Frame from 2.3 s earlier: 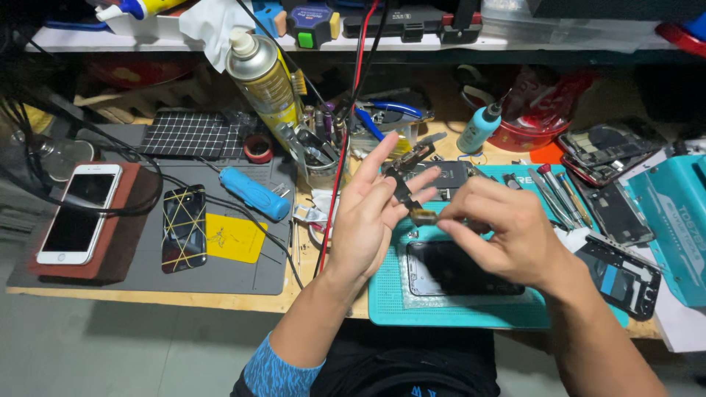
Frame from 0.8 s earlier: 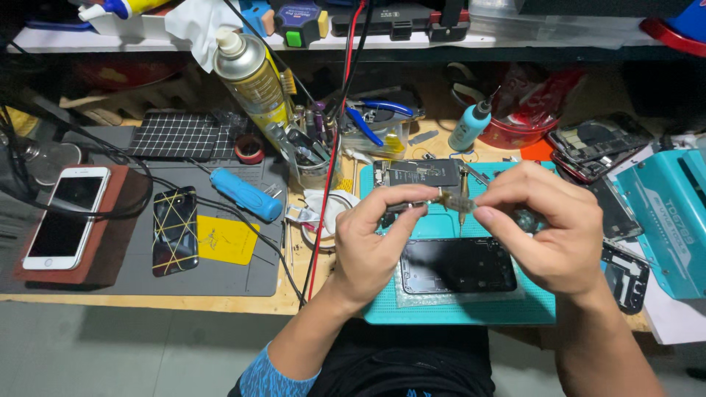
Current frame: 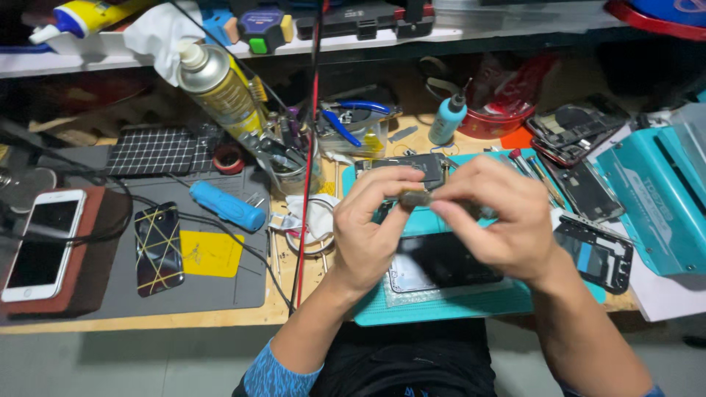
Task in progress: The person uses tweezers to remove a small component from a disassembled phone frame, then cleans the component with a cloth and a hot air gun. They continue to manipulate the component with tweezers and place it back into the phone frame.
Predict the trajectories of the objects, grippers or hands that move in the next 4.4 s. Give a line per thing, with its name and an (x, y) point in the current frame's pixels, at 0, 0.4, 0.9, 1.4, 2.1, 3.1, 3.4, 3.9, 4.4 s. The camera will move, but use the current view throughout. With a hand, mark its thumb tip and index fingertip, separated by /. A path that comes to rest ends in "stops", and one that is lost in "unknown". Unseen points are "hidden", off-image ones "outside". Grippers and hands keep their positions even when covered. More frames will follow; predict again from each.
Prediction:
small black flex cable component: (402, 200) (456, 174) (481, 172) (444, 192) (394, 201) (405, 206) stops
long metal tweezers: hidden hidden (524, 177) (547, 166) (497, 205) (499, 224) stops
left hand: (411, 200)/(415, 188) (474, 181)/(471, 169) (496, 180)/(497, 168) (455, 197)/(458, 181) (404, 208)/(404, 193) (416, 216)/(416, 204) stops
right hand: (450, 206)/(454, 196) (558, 151)/(559, 144) (519, 196)/(539, 191) (548, 170)/(554, 165) (439, 210)/(439, 198) (441, 217)/(448, 209) (444, 216)/(455, 206) (447, 218)/(455, 207) (441, 222)/(449, 212)

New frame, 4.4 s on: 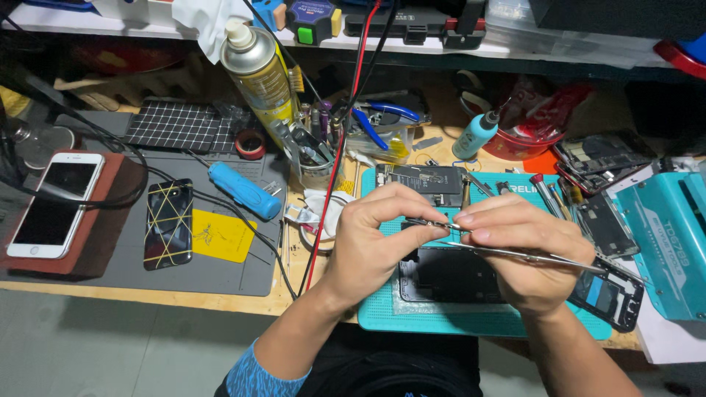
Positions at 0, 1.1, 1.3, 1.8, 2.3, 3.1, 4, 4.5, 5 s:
small black flex cable component: (430, 223) (422, 228) (424, 230) (423, 237) (418, 235) (414, 233) (415, 237) (409, 237) (413, 230)
long metal tweezers: (527, 256) (519, 256) (521, 259) (525, 268) (523, 269) (518, 266) (514, 268) (529, 272) (523, 262)
left hand: (438, 235)/(442, 221) (428, 230)/(435, 219) (424, 232)/(433, 220) (430, 240)/(436, 227) (425, 240)/(432, 228) (421, 238)/(427, 226) (414, 242)/(420, 231) (410, 240)/(413, 227) (426, 237)/(424, 224)
right hand: (467, 241)/(478, 232) (474, 247)/(485, 238) (478, 249)/(488, 241) (473, 258)/(482, 246) (475, 258)/(472, 243) (470, 256)/(464, 240) (466, 261)/(458, 245) (469, 256)/(467, 242) (470, 253)/(464, 236)

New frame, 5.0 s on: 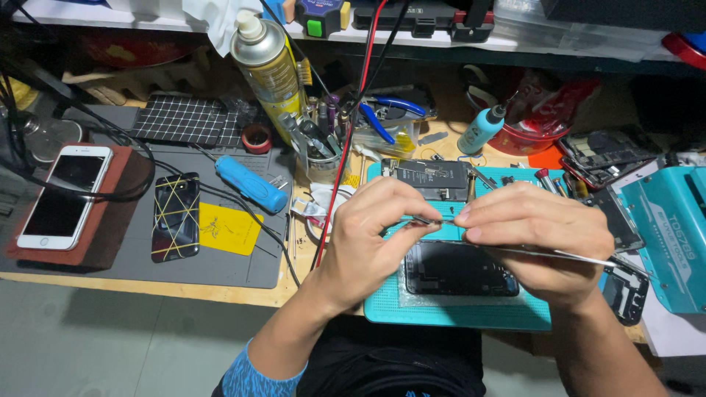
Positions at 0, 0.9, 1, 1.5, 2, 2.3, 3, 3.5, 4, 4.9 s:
long metal tweezers: (532, 251) (532, 250) (530, 251) (539, 257) (571, 250) (534, 251) (532, 250) (527, 250) (530, 249) (532, 257)
left hand: (434, 228)/(433, 215) (409, 225)/(426, 213) (408, 227)/(427, 215) (430, 236)/(432, 221) (416, 227)/(414, 213) (427, 229)/(428, 215) (424, 227)/(425, 214) (427, 231)/(427, 216) stops
right hand: (478, 243)/(473, 226) (490, 247)/(487, 227) (486, 245)/(484, 228) (489, 249)/(483, 235) (503, 241)/(507, 224) (485, 241)/(487, 226) (475, 237)/(485, 226) (471, 239)/(477, 226) (471, 239)/(480, 225) (480, 245)/(476, 231)

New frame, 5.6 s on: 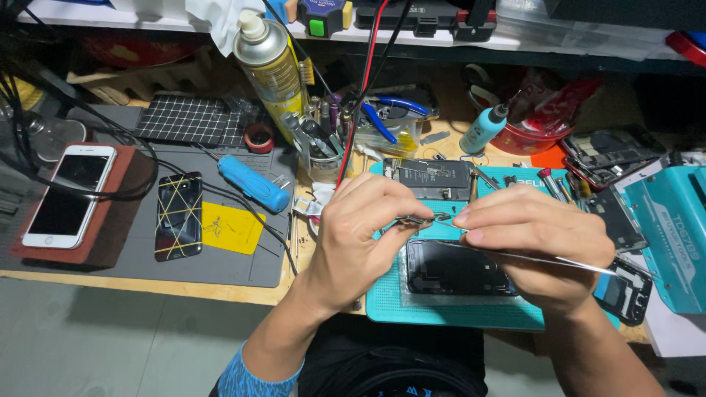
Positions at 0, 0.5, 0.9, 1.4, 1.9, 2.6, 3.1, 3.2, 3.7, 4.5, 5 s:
small black flex cable component: (417, 221) (421, 219) (424, 193) (447, 195) (448, 203) (437, 205) (436, 206) (437, 207) (437, 211) stops
long metal tweezers: (529, 257) (533, 255) (542, 236) (550, 241) (547, 242) (533, 237) (531, 240) (532, 239) (532, 244) (529, 248) (529, 251)
left hand: (419, 227)/(422, 214) (427, 227)/(429, 217) (435, 205)/(439, 191) (455, 206)/(462, 193) (459, 214)/(460, 200) (443, 213)/(445, 203) (441, 218)/(444, 206) (441, 220)/(443, 207) (441, 222)/(443, 211) (446, 222)/(450, 212) (455, 229)/(457, 219)
right hand: (476, 245)/(472, 227) (494, 249)/(484, 231) (487, 221)/(499, 209) (495, 223)/(515, 216) (493, 230)/(511, 218) (477, 230)/(487, 217) (472, 230)/(485, 218) (472, 231)/(485, 220) (474, 234)/(486, 223) (467, 228)/(484, 220) (474, 225)/(497, 217)

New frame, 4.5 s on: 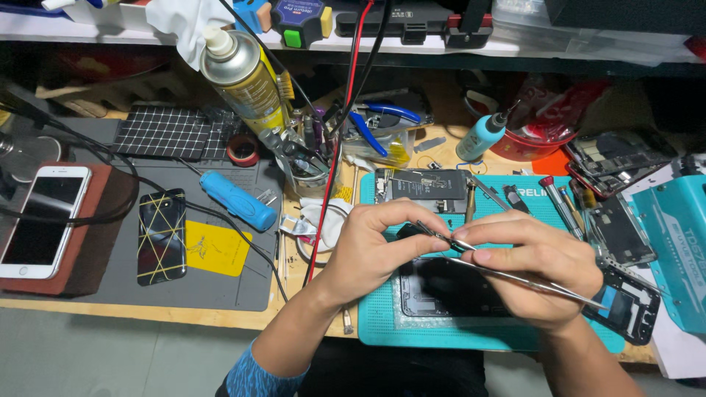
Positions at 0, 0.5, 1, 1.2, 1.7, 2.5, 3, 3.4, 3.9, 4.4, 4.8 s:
long metal tweezers: (529, 282) (529, 289) (536, 288) (535, 288) (528, 293) (522, 300) (516, 300) (512, 300) (518, 303) (512, 303) (520, 305)
right hand: (462, 256)/(479, 250) (469, 254)/(494, 249) (469, 256)/(492, 251) (466, 257)/(486, 250) (460, 261)/(478, 255) (457, 262)/(478, 258) (454, 265)/(474, 262) (455, 263)/(479, 258) (454, 266)/(478, 264) (453, 267)/(477, 262) (459, 266)/(483, 263)

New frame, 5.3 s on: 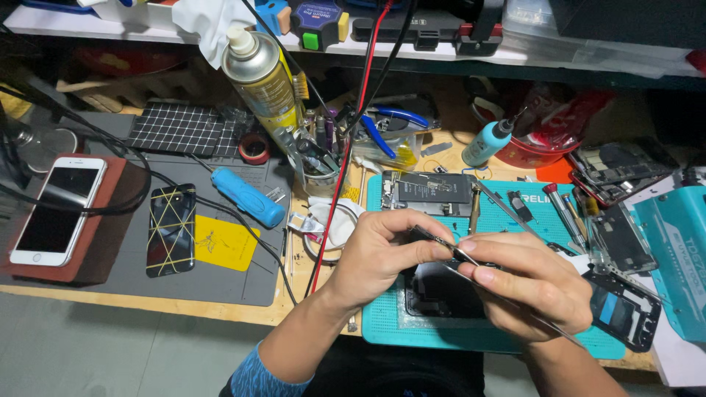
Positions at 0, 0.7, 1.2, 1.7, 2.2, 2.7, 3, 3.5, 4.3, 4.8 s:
long metal tweezers: (518, 304) (526, 300) (531, 292) (530, 294) (528, 291) (517, 297) (519, 300) (515, 300) stops
right hand: (457, 268)/(481, 264) (463, 263)/(490, 257) (465, 261)/(492, 253) (468, 263)/(490, 256) (459, 257)/(480, 252) (462, 253)/(483, 251) (457, 261)/(481, 255) (460, 259)/(482, 256) (459, 263)/(484, 257) (453, 262)/(478, 257)

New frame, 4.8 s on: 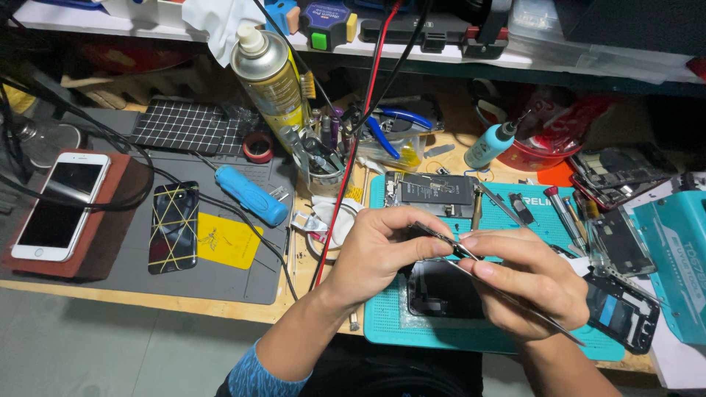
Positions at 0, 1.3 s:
long metal tweezers: (516, 302) (534, 305)
right hand: (457, 262)/(483, 257) (483, 268)/(512, 264)

